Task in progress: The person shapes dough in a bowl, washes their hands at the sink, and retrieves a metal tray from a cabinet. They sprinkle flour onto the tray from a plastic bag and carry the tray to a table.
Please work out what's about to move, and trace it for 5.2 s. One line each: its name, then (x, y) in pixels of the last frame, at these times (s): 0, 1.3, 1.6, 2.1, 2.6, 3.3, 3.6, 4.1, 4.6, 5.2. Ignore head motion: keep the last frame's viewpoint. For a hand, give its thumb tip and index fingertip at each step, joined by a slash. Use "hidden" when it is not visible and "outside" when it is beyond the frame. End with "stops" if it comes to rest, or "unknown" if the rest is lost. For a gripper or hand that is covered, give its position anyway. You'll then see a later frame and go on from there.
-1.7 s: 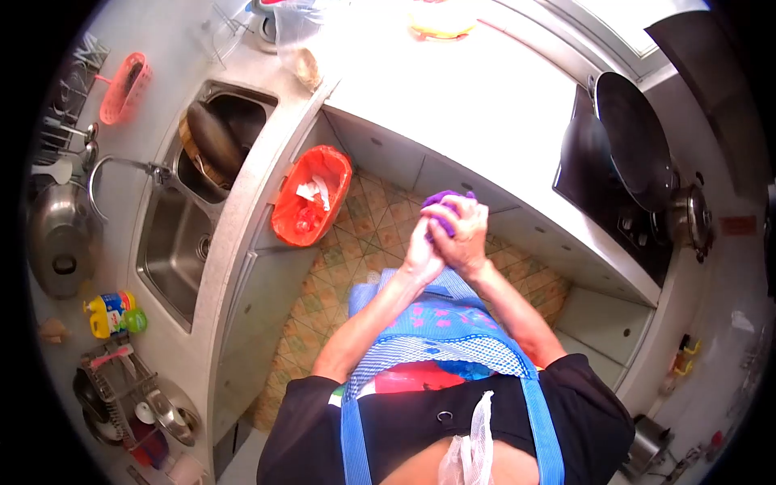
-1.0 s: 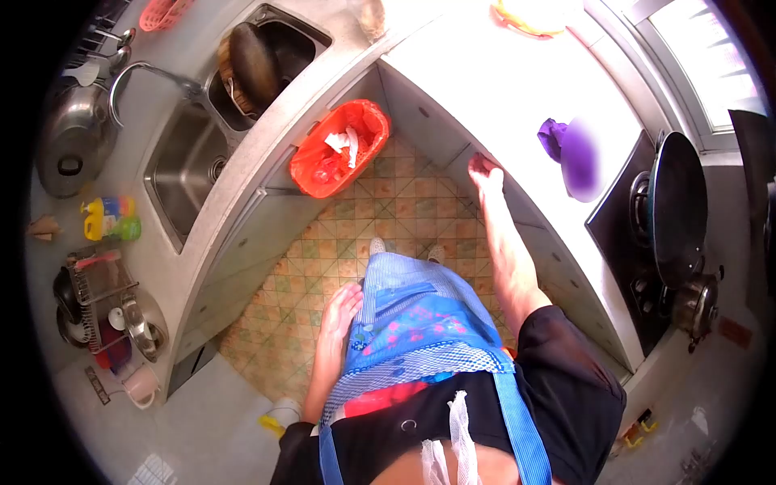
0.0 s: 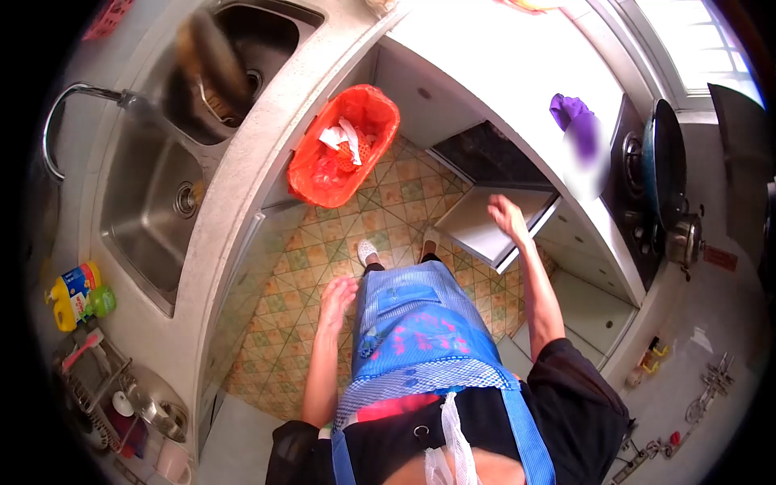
round metal tray: hidden (478, 69) (478, 69) (478, 69) (478, 69) (478, 69) (478, 74) (478, 73) (469, 81) (454, 166)
left hand: (344, 281)/(348, 277) (464, 136)/(465, 127) (454, 132)/(455, 124) (448, 129)/(450, 122) (461, 93)/(462, 87) (473, 66)/(480, 69) (483, 57)/(486, 55) (484, 59)/(482, 52) (461, 95)/(460, 85) (421, 203)/(421, 189)
right hand: (490, 210)/(497, 200) (432, 151)/(435, 137) (515, 89)/(521, 82) (525, 72)/(530, 67) (523, 77)/(528, 72) (521, 84)/(527, 78) (521, 86)/(528, 80) stops

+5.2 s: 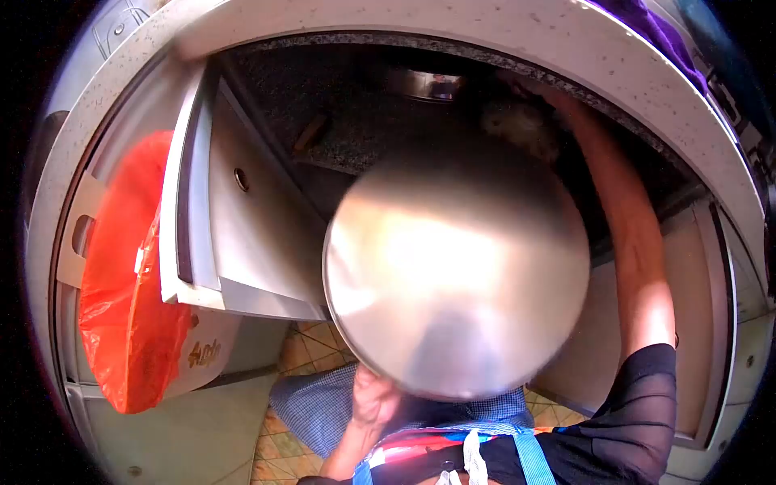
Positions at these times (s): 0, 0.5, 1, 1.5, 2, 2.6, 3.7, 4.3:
purple cloth: (655, 36) (655, 36) (655, 36) (655, 36) (655, 36) (655, 36) (655, 36) (625, 15)
cabinet door with round pull: (618, 315) (618, 315) (618, 315) (618, 315) (618, 315) (617, 362) hidden hidden
cabinet door with round pull: (242, 212) (242, 212) (242, 212) (190, 136) hidden hidden hidden hidden
round metal tray: (456, 267) (452, 320) (449, 356) outside hidden hidden hidden outside
left hand: (392, 380)/(385, 347) (372, 410)/(374, 404) (352, 423)/(353, 414) outside unknown
right hand: (509, 72)/(514, 62) (486, 72)/(492, 57) (460, 94)/(469, 74) (171, 282)/(171, 134) (746, 195)/(688, 17) (656, 480)/(659, 449) unknown

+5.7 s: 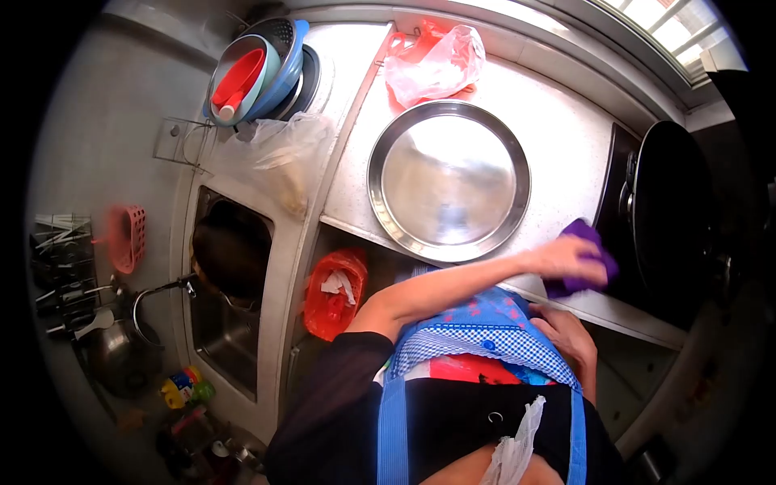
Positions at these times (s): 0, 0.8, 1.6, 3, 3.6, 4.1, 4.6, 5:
purple cloth: (582, 258) (599, 257) (566, 223) stops
translucent plastic flour bag: (436, 67) (436, 67) (436, 67) (447, 157) (428, 178) (405, 167) (396, 165) (393, 165)
left hand: (594, 285)/(598, 271) (610, 265)/(615, 260) (534, 227)/(545, 207) (383, 111)/(427, 120) (375, 148)/(387, 122) (363, 139)/(373, 117) (359, 134)/(370, 120) (358, 138)/(370, 124)
right hand: (535, 330)/(535, 303) (615, 246)/(612, 238) (568, 215)/(576, 207) (459, 147)/(443, 133) (514, 173)/(500, 144) (488, 144)/(489, 144) (475, 148)/(476, 144) (474, 139)/(477, 135)

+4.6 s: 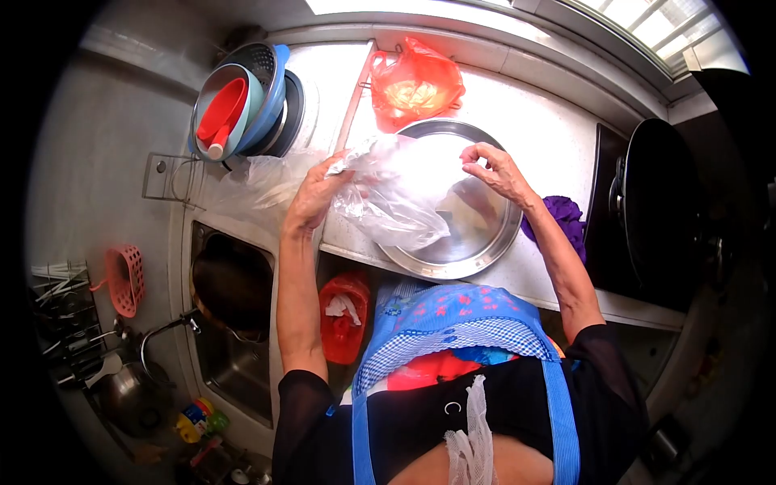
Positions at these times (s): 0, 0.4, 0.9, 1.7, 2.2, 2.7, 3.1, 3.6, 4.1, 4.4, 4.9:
translucent plastic flour bag: (392, 192) (391, 193) (386, 190) (411, 173) (398, 163) (394, 160) (403, 185) (405, 196) (400, 189) (399, 179) (435, 196)
left hand: (356, 171)/(364, 153) (356, 175)/(365, 158) (342, 177)/(351, 158) (369, 153)/(375, 132) (343, 150)/(352, 132) (347, 160)/(360, 155) (357, 161)/(382, 156) (350, 183)/(380, 178) (409, 252)/(377, 229) (365, 234)/(353, 227) (439, 147)/(419, 139)
right hand: (469, 170)/(470, 165) (468, 161)/(471, 156) (462, 155)/(462, 150) (492, 147)/(493, 141) (482, 129)/(484, 125) (427, 108)/(426, 99) (370, 120)/(360, 125) (409, 123)/(402, 129) (444, 123)/(430, 116) (464, 134)/(447, 120) (474, 142)/(461, 118)

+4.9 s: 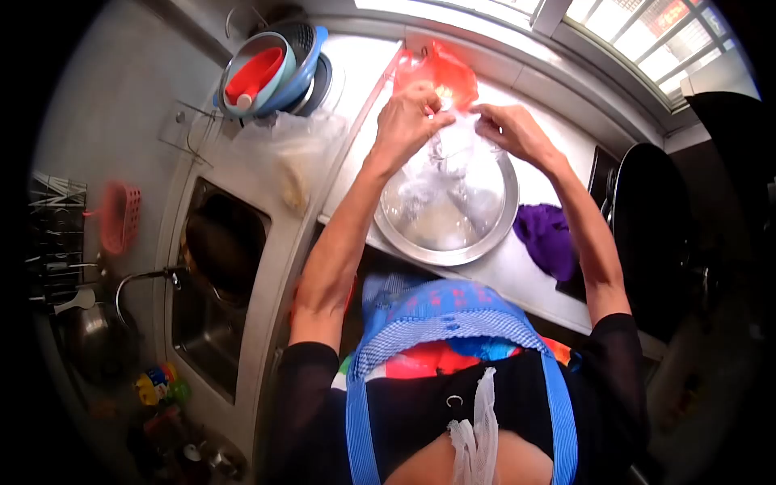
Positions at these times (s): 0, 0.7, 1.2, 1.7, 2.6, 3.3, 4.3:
round metal tray: (444, 192) (444, 192) (446, 188) (432, 208) (314, 322) (327, 440) (419, 474)
translucent plastic flour bag: (443, 164) (466, 148) (495, 158) (503, 126) (394, 204) (272, 376) (344, 457)
left hand: (453, 117)/(437, 110) (393, 170)/(384, 151) (397, 230)/(397, 231) (395, 278)/(399, 269) (352, 396)/(345, 384) (357, 460)/(355, 455) (419, 471)/(424, 468)
right hand: (483, 124)/(474, 103) (474, 133)/(471, 124) (520, 126)/(518, 122) (546, 85)/(539, 80) (396, 169)/(387, 143) (270, 367)/(269, 368) (341, 461)/(338, 464)

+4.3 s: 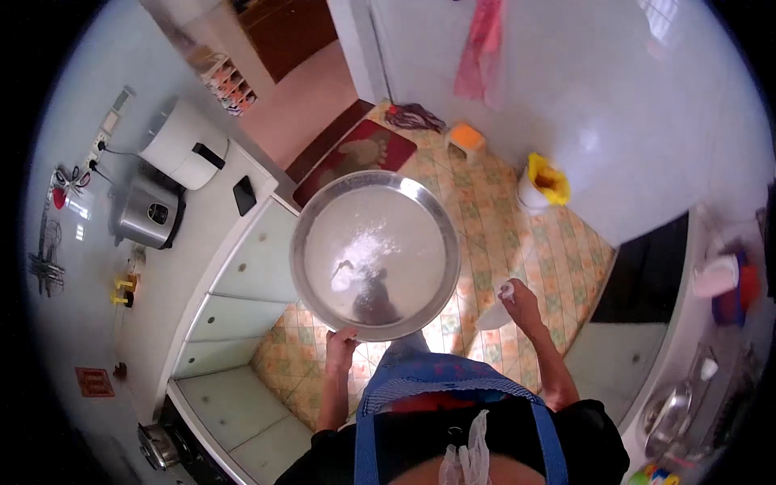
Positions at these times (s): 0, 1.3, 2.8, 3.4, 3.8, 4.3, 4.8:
round metal tray: (376, 256) (273, 67) outside outside outside outside outside
translucent plastic flour bag: (497, 312) (326, 49) outside outside outside outside outside
left hand: (355, 330)/(354, 319) (269, 82)/(270, 85) (308, 2)/(310, 3) outside outside outside outside
right hand: (504, 297)/(511, 287) (327, 44)/(327, 39) outside outside outside outside outside

